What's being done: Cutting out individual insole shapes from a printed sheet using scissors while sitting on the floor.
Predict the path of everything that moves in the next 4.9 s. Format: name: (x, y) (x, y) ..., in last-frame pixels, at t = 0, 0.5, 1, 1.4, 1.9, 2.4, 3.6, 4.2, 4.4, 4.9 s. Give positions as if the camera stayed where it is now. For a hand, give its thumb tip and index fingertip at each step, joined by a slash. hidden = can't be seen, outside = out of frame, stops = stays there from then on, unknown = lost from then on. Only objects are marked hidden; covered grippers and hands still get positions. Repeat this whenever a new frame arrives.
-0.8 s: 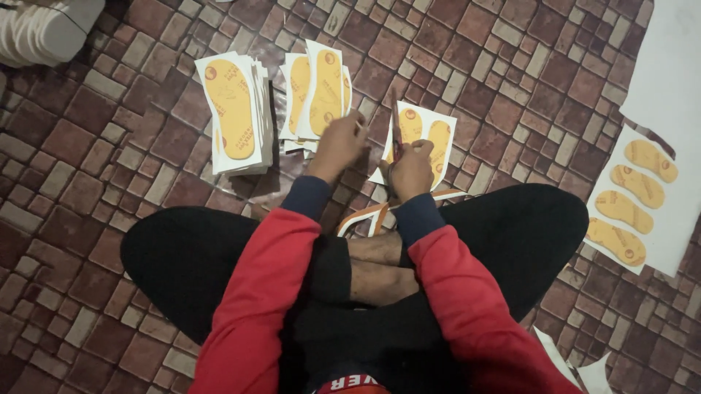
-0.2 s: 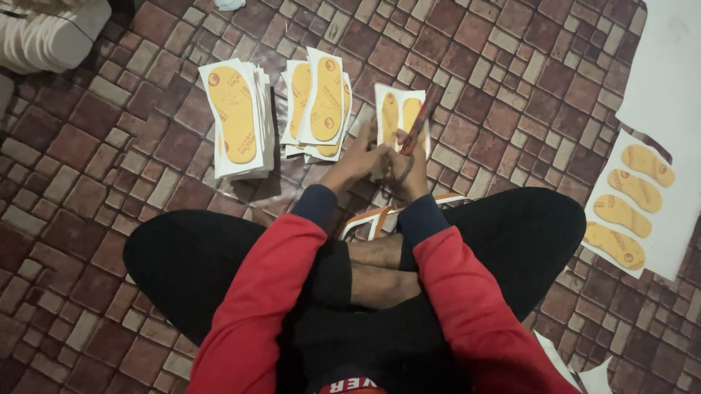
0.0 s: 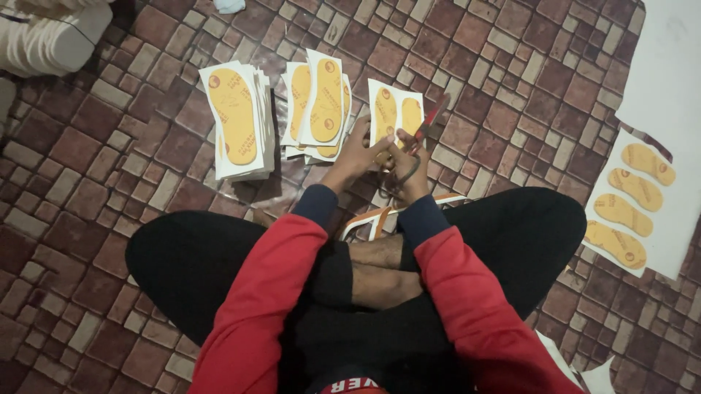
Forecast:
red-bladed scissors: (416, 142) (362, 175) (360, 167) (365, 170) (368, 169) (372, 168) (382, 155) (390, 153) (394, 156) (404, 169)
white sheet with yellow insole print: (395, 118) (342, 85) (368, 101) (367, 104) (372, 110) (373, 111) (378, 122) (368, 133) (368, 134) (396, 138)
left hand: (396, 133)/(376, 113) (349, 110)/(335, 108) (359, 120)/(344, 116) (356, 124)/(342, 117) (359, 125)/(350, 129) (360, 128)/(351, 133) (363, 136)/(349, 144) (357, 143)/(342, 148) (356, 144)/(344, 153) (380, 162)/(380, 142)
right hand: (386, 135)/(398, 132) (356, 161)/(354, 178) (362, 153)/(348, 178) (365, 151)/(357, 183) (362, 151)/(357, 181) (371, 149)/(360, 177) (385, 135)/(376, 164) (385, 132)/(382, 162) (393, 131)/(386, 161) (391, 145)/(396, 155)

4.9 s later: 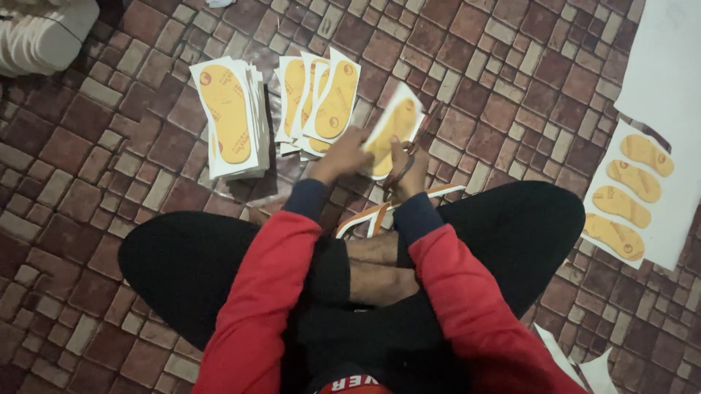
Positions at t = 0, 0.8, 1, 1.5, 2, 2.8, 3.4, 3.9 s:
red-bladed scissors: (401, 162) (400, 136) (395, 130) (400, 110) stops
white sheet with yellow insole print: (392, 131) (366, 101) (339, 84) (339, 84) hidden hidden hidden hidden
loose stack of yellow insole cutouts: (317, 102) (317, 102) (317, 102) (313, 90) (330, 92) (349, 84) (350, 92) (304, 102)
left hand: (377, 155)/(376, 136) (353, 126)/(340, 83) (324, 122)/(301, 84) (336, 115)/(286, 93) (350, 113)/(311, 91) (354, 121)/(332, 71) (342, 107)/(327, 75) (314, 121)/(280, 95)
right hand: (388, 139)/(393, 149) (386, 145)/(404, 131) (381, 150)/(390, 135) (336, 122)/(343, 110) (342, 116)/(359, 93) (353, 120)/(367, 78) (349, 112)/(350, 93) (317, 136)/(319, 109)

